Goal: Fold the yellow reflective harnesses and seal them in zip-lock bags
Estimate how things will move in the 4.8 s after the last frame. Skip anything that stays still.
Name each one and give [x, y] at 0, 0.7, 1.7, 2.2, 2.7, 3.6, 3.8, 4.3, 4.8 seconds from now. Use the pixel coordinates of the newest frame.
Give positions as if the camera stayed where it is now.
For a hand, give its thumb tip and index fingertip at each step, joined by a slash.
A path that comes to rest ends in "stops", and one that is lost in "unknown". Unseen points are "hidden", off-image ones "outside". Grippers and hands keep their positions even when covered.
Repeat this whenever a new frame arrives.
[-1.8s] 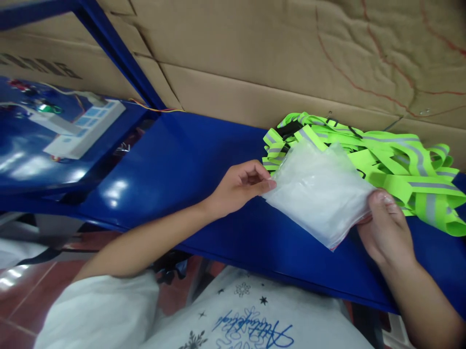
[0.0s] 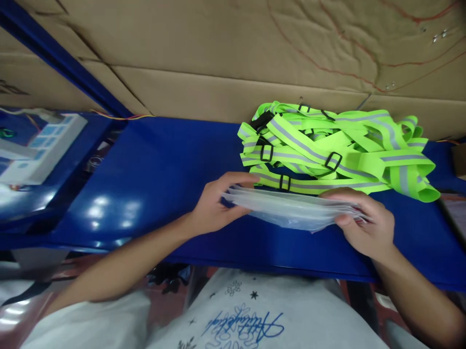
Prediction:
stack of clear zip-lock bags: [290, 208] [289, 215] [291, 212] [286, 199] [277, 183] [188, 145] [170, 137] stops
yellow reflective harness: [317, 163] [317, 163] [317, 163] [317, 163] [317, 163] [317, 163] [317, 163] [309, 177] [310, 165]
left hand: [257, 212]/[256, 176] [262, 219]/[255, 195] [259, 229]/[262, 181] [258, 211]/[257, 181] [244, 192]/[247, 162] unknown
right hand: [326, 217]/[323, 197] [314, 242]/[299, 208] [311, 238]/[299, 194] [306, 215]/[308, 214] [324, 204]/[325, 168] [351, 207]/[346, 185] [358, 192]/[341, 182] [321, 203]/[310, 189] [390, 173]/[384, 160]

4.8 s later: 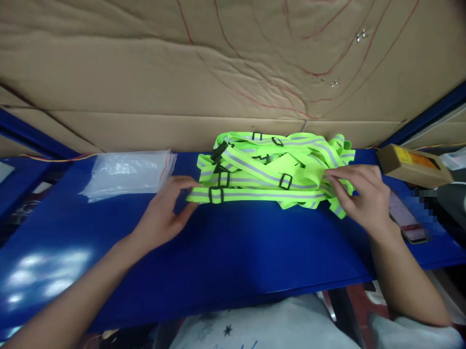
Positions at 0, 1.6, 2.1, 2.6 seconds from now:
yellow reflective harness: [258, 190] [258, 194] [255, 193] [255, 208]
left hand: [195, 200]/[199, 186] [299, 15]/outside [320, 171]/[323, 165] unknown
right hand: [328, 184]/[320, 175] [277, 195]/[277, 175] [278, 194]/[276, 179] [285, 203]/[292, 179]

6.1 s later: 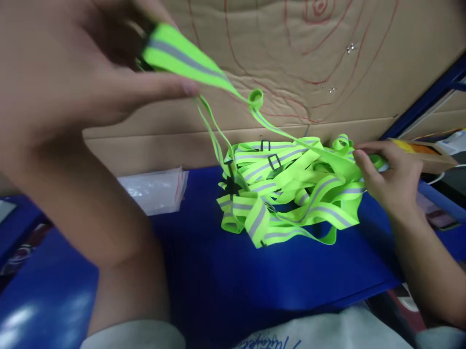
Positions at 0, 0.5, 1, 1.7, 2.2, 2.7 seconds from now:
yellow reflective harness: [280, 184] [260, 213] [265, 208] [290, 249] [309, 217] [300, 214]
right hand: [357, 154]/[359, 146] [277, 237]/[263, 222] [283, 231]/[270, 217] [293, 223]/[296, 193] [319, 202]/[338, 189] [307, 211]/[322, 187]

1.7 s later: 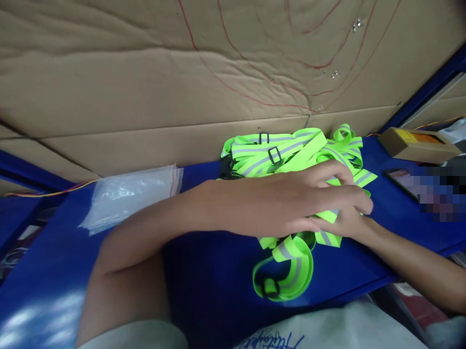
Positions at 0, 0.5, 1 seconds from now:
yellow reflective harness: [295, 247] [314, 213] [305, 209]
left hand: [328, 218]/[367, 215] [316, 199]/[313, 171] [301, 183]/[295, 175]
right hand: [297, 219]/[299, 187] [325, 197]/[346, 182] [311, 206]/[327, 181]

